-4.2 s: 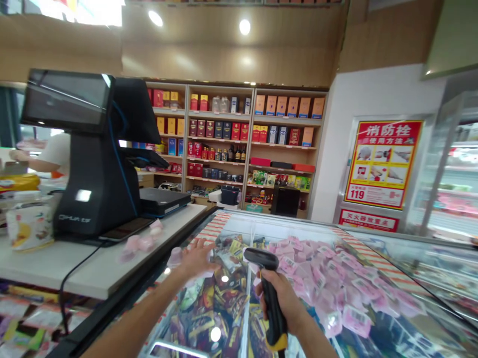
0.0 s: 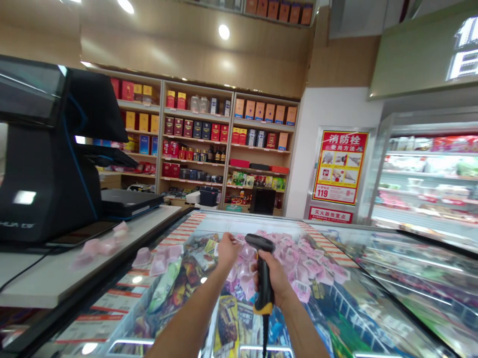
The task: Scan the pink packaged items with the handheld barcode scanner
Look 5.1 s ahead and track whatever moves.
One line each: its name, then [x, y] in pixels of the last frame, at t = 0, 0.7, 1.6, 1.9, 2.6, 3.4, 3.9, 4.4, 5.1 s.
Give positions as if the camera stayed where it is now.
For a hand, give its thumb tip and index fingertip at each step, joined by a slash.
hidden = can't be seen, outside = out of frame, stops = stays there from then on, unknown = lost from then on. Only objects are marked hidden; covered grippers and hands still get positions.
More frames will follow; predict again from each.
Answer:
black and yellow barcode scanner: [263, 271] [234, 281] [242, 278] [249, 277] [234, 283] [239, 283] [233, 289] [246, 278] [233, 283]
pink jelly cup: hidden [158, 256] [202, 246] [220, 253] [206, 259] [206, 259] [206, 259] hidden hidden
pink jelly cup: hidden [176, 252] [176, 252] [176, 252] [180, 250] [196, 253] [200, 245] [215, 245] [216, 260]
left hand: [238, 239]/[234, 238] [168, 259]/[169, 254] [200, 240]/[202, 241] [217, 246]/[215, 246] [186, 250]/[181, 246] [198, 248]/[197, 246] [199, 239]/[202, 241] [214, 239]/[213, 238] [175, 247]/[174, 244]
right hand: [261, 250]/[256, 259] [231, 260]/[227, 268] [239, 257]/[234, 265] [247, 256]/[242, 264] [232, 262]/[229, 270] [237, 262]/[233, 269] [231, 265]/[225, 274] [243, 256]/[238, 265] [230, 260]/[226, 269]

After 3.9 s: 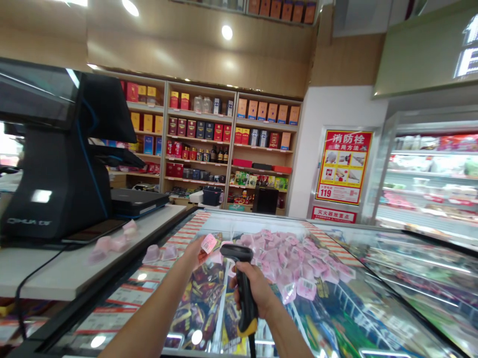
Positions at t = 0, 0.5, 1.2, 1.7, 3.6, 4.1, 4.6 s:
black and yellow barcode scanner: [242, 284] [254, 274] [241, 279] [240, 282] [235, 276] [251, 282] [280, 271]
pink jelly cup: [208, 243] [223, 242] [224, 257] [224, 257] hidden hidden hidden
pink jelly cup: [170, 254] [170, 254] [174, 248] [209, 236] hidden hidden hidden
pink jelly cup: [152, 255] [152, 255] [152, 255] [152, 255] [167, 249] [207, 244] [247, 239]
left hand: [206, 237]/[209, 239] [220, 237]/[219, 237] [183, 245]/[181, 242] [203, 231]/[206, 232] [166, 241]/[168, 241] unknown
right hand: [239, 261]/[234, 270] [251, 253]/[245, 261] [239, 257]/[234, 265] [238, 260]/[231, 265] [232, 255]/[227, 263] [248, 258]/[240, 264] [277, 251]/[271, 259]

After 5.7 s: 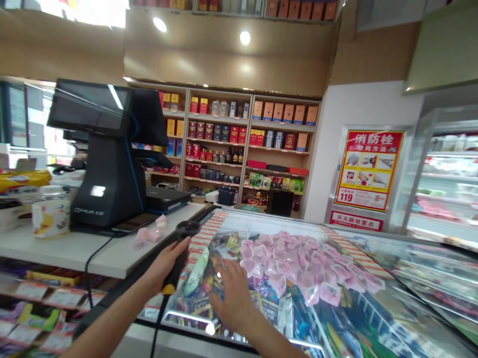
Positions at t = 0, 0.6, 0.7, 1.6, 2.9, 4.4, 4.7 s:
black and yellow barcode scanner: [180, 256] [89, 175] [94, 186] [155, 307] [177, 286] [175, 282] [188, 276]
pink jelly cup: [247, 248] [247, 248] [246, 248] [225, 250] [235, 240] [242, 252] [246, 238]
left hand: [190, 239]/[191, 246] [112, 175]/[110, 181] unknown
right hand: [211, 290]/[214, 268] [243, 266]/[250, 259] [240, 267]/[246, 259] [231, 256]/[231, 236] [242, 234]/[239, 233] [246, 256]/[242, 254] [252, 236]/[247, 236]

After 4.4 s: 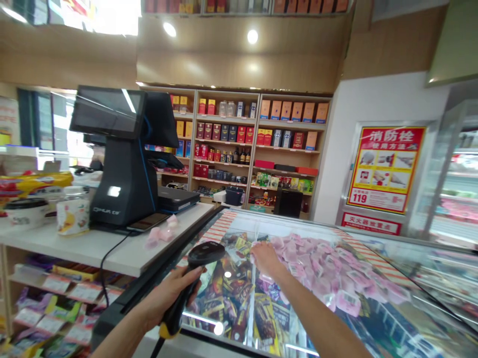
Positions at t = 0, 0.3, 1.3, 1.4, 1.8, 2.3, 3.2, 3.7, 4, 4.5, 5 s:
black and yellow barcode scanner: [188, 283] [200, 278] [190, 275] [187, 273] [175, 276] [185, 277] [204, 275] [189, 276] [192, 278] [206, 283] [208, 278]
pink jelly cup: [253, 255] [258, 241] [244, 247] [241, 248] [217, 247] [198, 241] stops
pink jelly cup: hidden hidden hidden hidden [258, 247] [256, 247] [251, 243] [236, 245] [228, 246] hidden hidden
pink jelly cup: hidden hidden hidden hidden hidden hidden hidden hidden hidden [278, 254] [260, 247]
left hand: [203, 267]/[204, 278] [215, 263]/[214, 273] [203, 258]/[203, 268] [201, 257]/[201, 267] [191, 259]/[189, 272] [201, 259]/[202, 268] [219, 259]/[216, 270] [204, 258]/[203, 269] [207, 262]/[206, 271] [221, 265]/[217, 278] [221, 265]/[217, 275]
right hand: [257, 258]/[253, 256] [262, 238]/[257, 238] [249, 243]/[247, 241] [246, 245]/[245, 240] [218, 251]/[221, 241] [263, 245]/[258, 244] [256, 247]/[255, 245] unknown

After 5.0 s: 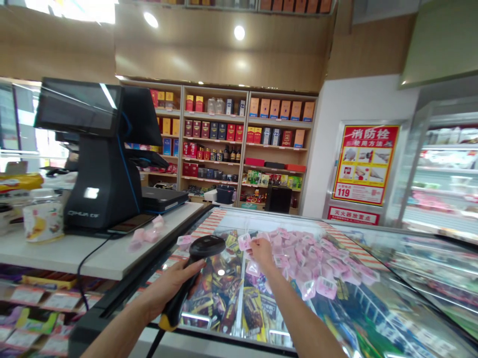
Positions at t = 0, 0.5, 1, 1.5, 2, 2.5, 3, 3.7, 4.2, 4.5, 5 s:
black and yellow barcode scanner: [190, 275] [178, 275] [161, 282] [157, 288] [172, 288] [179, 287] [165, 292] [159, 292] [194, 278] [187, 284] [183, 289]
pink jelly cup: [244, 242] [228, 247] [217, 251] [211, 248] [212, 241] hidden hidden hidden hidden hidden hidden
pink jelly cup: hidden hidden hidden hidden hidden [239, 243] [232, 250] [215, 238] hidden hidden hidden
pink jelly cup: hidden hidden hidden hidden hidden hidden hidden hidden [252, 242] [249, 239] [242, 243]
left hand: [204, 261]/[201, 271] [195, 259]/[192, 271] [181, 265]/[176, 283] [176, 271]/[174, 284] [188, 270]/[184, 282] [195, 268]/[192, 278] [183, 270]/[182, 281] [178, 270]/[176, 282] [209, 259]/[207, 270] [202, 268]/[199, 280] [200, 272]/[198, 282]
right hand: [251, 243]/[248, 244] [238, 247]/[235, 250] [228, 252]/[226, 254] [223, 250]/[219, 251] [238, 253]/[237, 246] [247, 239]/[245, 241] [235, 246]/[235, 246] [225, 248]/[223, 240] [254, 241]/[252, 236] [256, 238]/[254, 237] [249, 243]/[247, 240]

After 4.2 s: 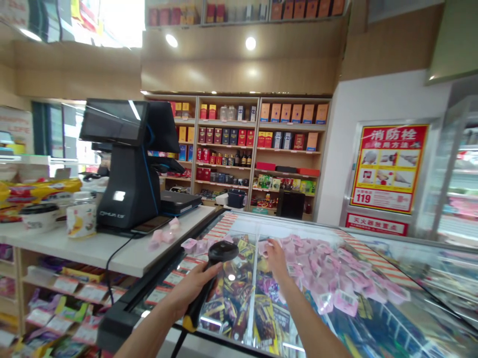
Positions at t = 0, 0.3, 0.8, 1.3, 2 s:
black and yellow barcode scanner: [208, 279] [201, 284] [198, 289] [178, 284] [183, 289]
pink jelly cup: [264, 247] [260, 244] [254, 248] [242, 244] [228, 240]
left hand: [221, 261]/[220, 272] [215, 270]/[213, 281] [213, 273]/[211, 283] [194, 268]/[193, 282] [198, 271]/[197, 281]

